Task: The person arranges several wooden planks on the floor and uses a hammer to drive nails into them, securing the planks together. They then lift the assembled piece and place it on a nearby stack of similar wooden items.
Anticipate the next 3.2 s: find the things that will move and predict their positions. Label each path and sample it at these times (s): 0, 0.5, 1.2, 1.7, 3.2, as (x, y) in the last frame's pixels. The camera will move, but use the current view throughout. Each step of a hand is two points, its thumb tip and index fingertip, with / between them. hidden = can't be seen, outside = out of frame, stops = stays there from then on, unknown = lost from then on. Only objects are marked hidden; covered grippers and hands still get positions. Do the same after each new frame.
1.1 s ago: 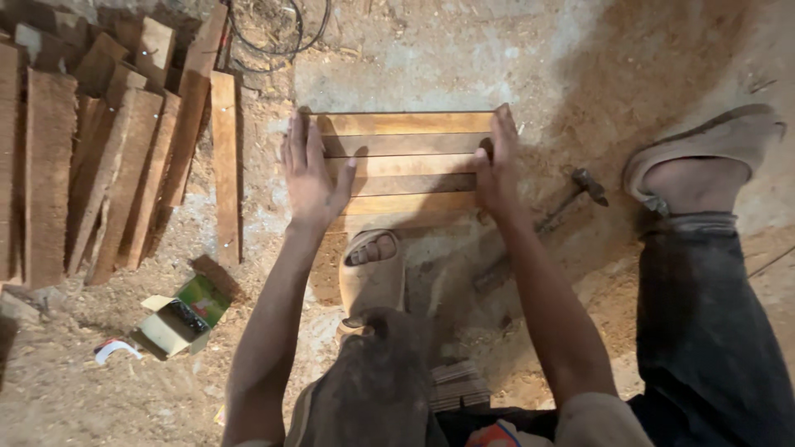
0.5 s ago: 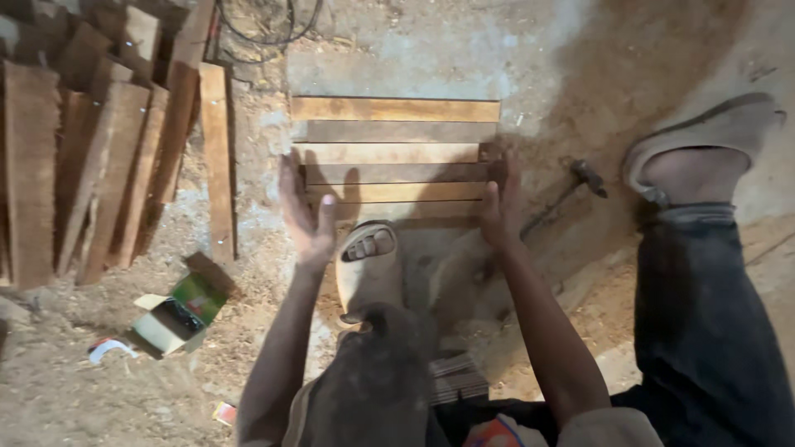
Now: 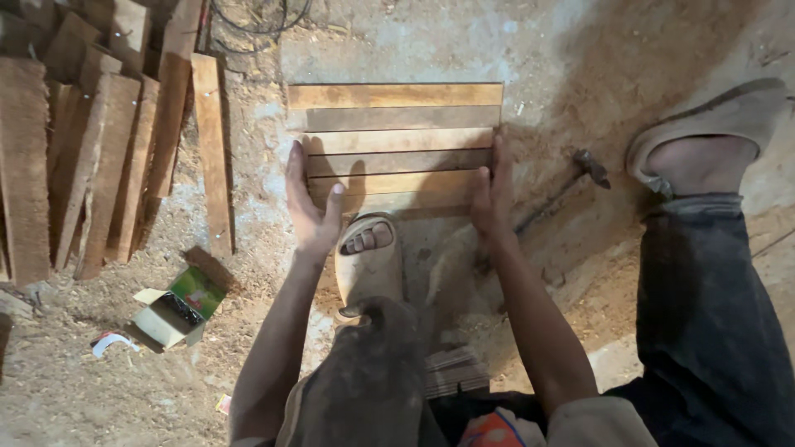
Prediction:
left hand: (333, 186)/(289, 150) (331, 169)/(288, 128) (356, 212)/(342, 162) (306, 170)/(272, 132) (183, 319)/(176, 320)
right hand: (485, 169)/(501, 138) (504, 142)/(514, 109) (446, 206)/(460, 160) (492, 163)/(517, 129) (522, 221)/(575, 217)

